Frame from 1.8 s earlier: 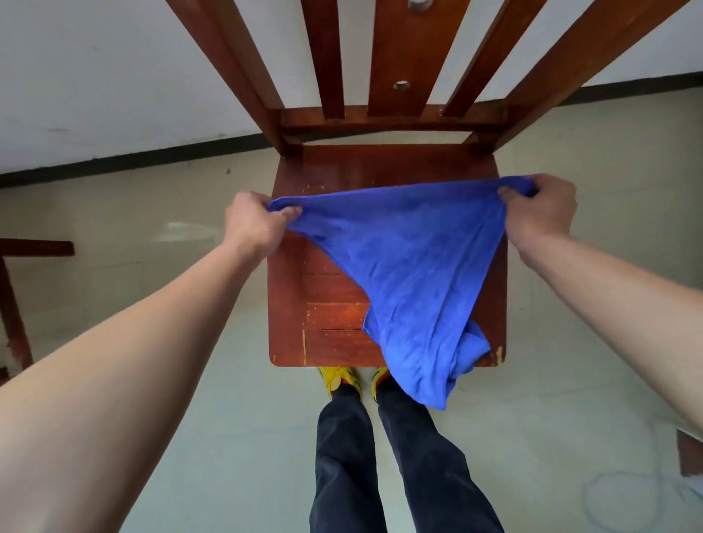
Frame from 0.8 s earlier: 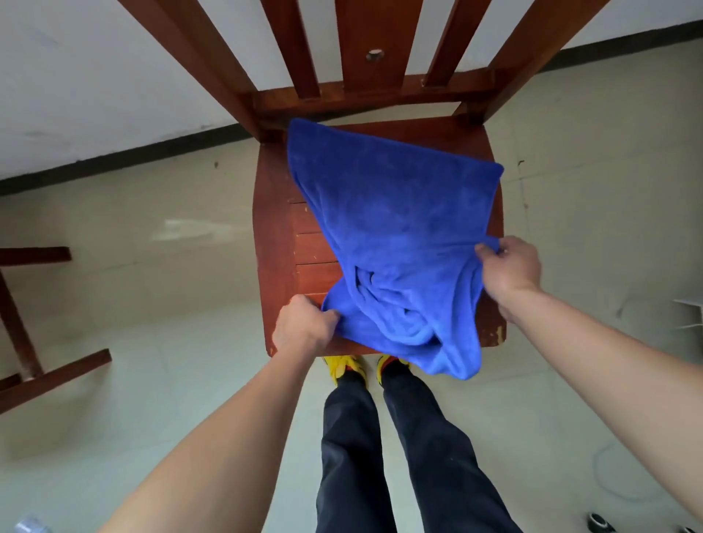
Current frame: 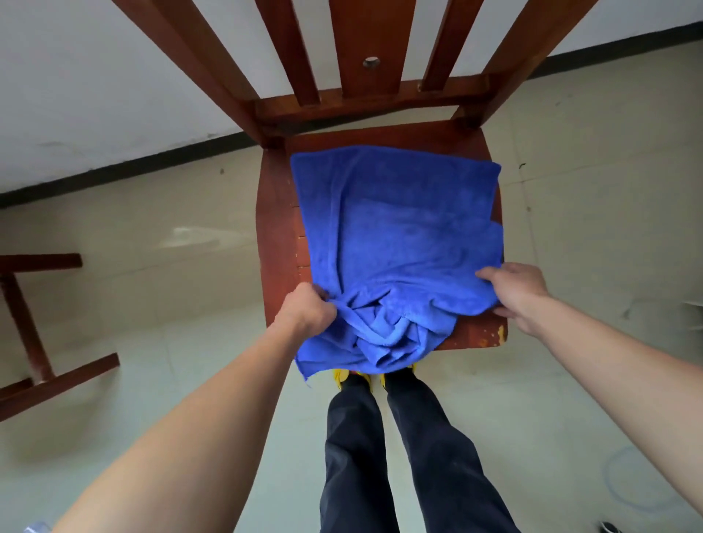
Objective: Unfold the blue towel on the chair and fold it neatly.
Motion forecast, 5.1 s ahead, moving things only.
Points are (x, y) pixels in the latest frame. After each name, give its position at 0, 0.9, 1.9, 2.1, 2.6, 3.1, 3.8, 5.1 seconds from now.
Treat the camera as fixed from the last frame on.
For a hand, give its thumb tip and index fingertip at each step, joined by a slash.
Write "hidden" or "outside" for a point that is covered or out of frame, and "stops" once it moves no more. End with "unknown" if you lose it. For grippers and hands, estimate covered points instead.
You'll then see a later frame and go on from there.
blue towel: (395, 251) (387, 248) (375, 231) (377, 245) (375, 241) (377, 226) (373, 237) (372, 372)
left hand: (325, 309)/(329, 307) (305, 181)/(288, 172) (335, 354)/(326, 359) (349, 374)/(342, 377) (312, 290)/(314, 288) (289, 249)/(265, 242) (274, 245)/(271, 246) (237, 467)/(245, 479)
right hand: (477, 268)/(478, 271) (479, 153)/(482, 154) (423, 316)/(427, 319) (452, 275)/(455, 273) (449, 288)/(440, 290) (461, 217)/(461, 220) (470, 197)/(464, 205) (542, 451)/(543, 442)

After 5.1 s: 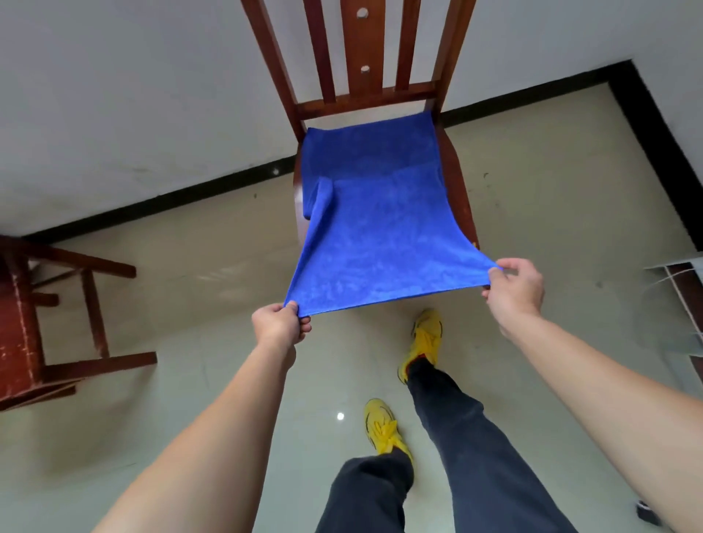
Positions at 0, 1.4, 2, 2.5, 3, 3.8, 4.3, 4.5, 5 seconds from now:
blue towel: (379, 220) (388, 229) (380, 194) (379, 203) (378, 199) (378, 207) (383, 221) (387, 235) (399, 246)
left hand: (291, 308)/(298, 311) (296, 293)/(302, 298) (291, 163)/(297, 165) (298, 152)/(300, 151) (299, 171)/(293, 170) (336, 272)/(332, 282) (332, 291)/(329, 292) (333, 305)/(326, 307) (327, 320)/(338, 316)
right hand: (498, 272)/(497, 264) (514, 259)/(511, 259) (464, 139)/(466, 143) (436, 129)/(435, 132) (439, 143)/(445, 139) (443, 256)/(448, 263) (465, 266)/(472, 273) (474, 273)/(484, 277) (508, 277)/(502, 264)

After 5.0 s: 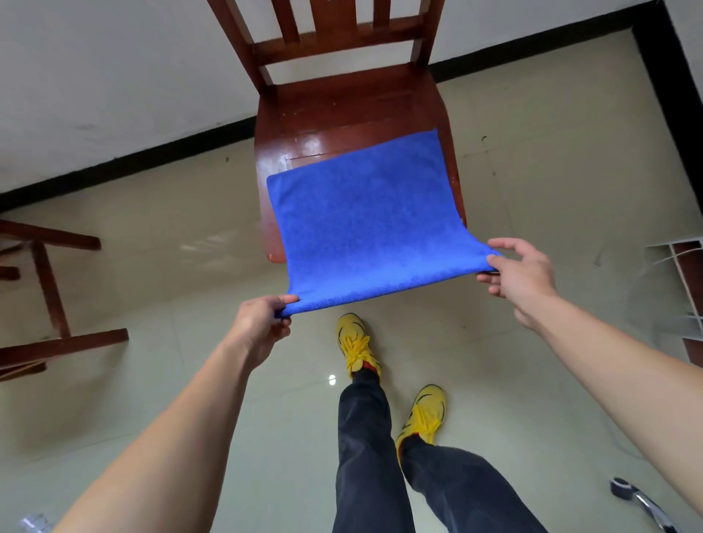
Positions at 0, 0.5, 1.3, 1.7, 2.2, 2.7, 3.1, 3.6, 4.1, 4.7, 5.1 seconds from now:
blue towel: (368, 223) (356, 197) (360, 192) (359, 188) (359, 188) (358, 191) (359, 183) (314, 191) (308, 195) (319, 198) (365, 175)
left hand: (283, 308)/(297, 303) (267, 219)/(262, 228) (268, 172)/(265, 174) (309, 197)/(302, 186) (315, 236)/(319, 229) (313, 227)/(312, 198) (311, 220)/(303, 195) (243, 246)/(240, 239) (244, 213)/(249, 205) (296, 187)/(300, 184) (331, 136)/(336, 155)
right hand: (494, 261)/(488, 246) (450, 177)/(455, 177) (426, 132)/(435, 129) (372, 146)/(367, 143) (417, 198)/(416, 200) (411, 175)/(439, 174) (413, 164)/(426, 153) (297, 195)/(302, 176) (308, 187)/(306, 185) (337, 210)/(363, 200) (402, 173)/(404, 159)

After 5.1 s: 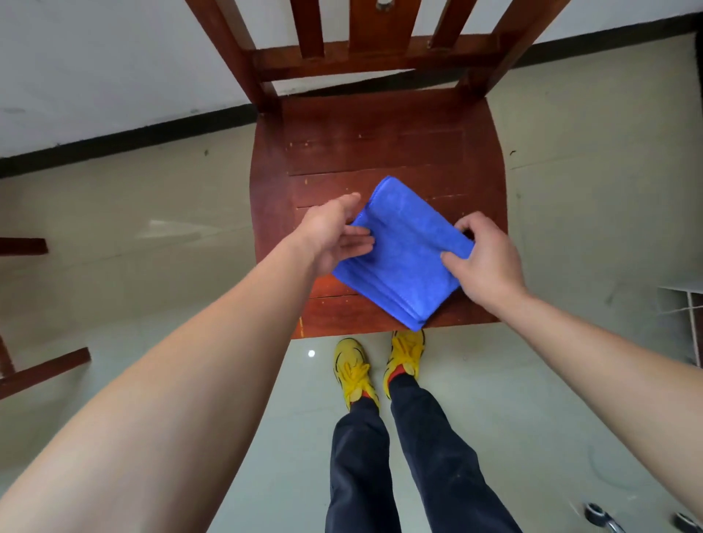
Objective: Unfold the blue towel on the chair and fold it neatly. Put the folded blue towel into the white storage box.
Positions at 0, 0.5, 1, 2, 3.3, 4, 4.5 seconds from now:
blue towel: (402, 253) (390, 271) (397, 282) (408, 303) outside hidden outside
left hand: (361, 196)/(362, 213) (344, 244)/(351, 223) (337, 261)/(352, 242) (371, 289)/(381, 265) outside outside outside
right hand: (449, 254)/(454, 238) (427, 322)/(409, 297) (419, 317)/(414, 308) (432, 312)/(432, 285) outside unknown

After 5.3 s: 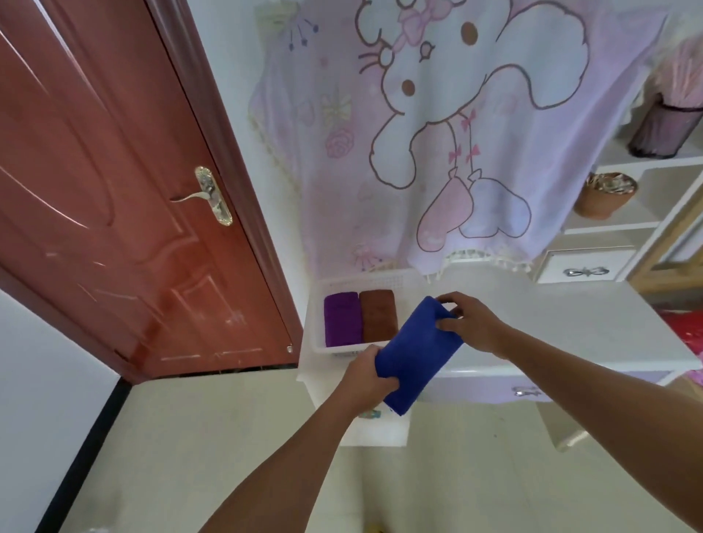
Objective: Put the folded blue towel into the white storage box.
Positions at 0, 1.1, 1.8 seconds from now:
blue towel: (418, 353) (410, 306) (406, 306)
left hand: (396, 383)/(392, 355) (405, 317)/(400, 313) (364, 328)/(366, 322)
right hand: (439, 325)/(436, 304) (409, 287)/(398, 282) (401, 299)/(392, 297)

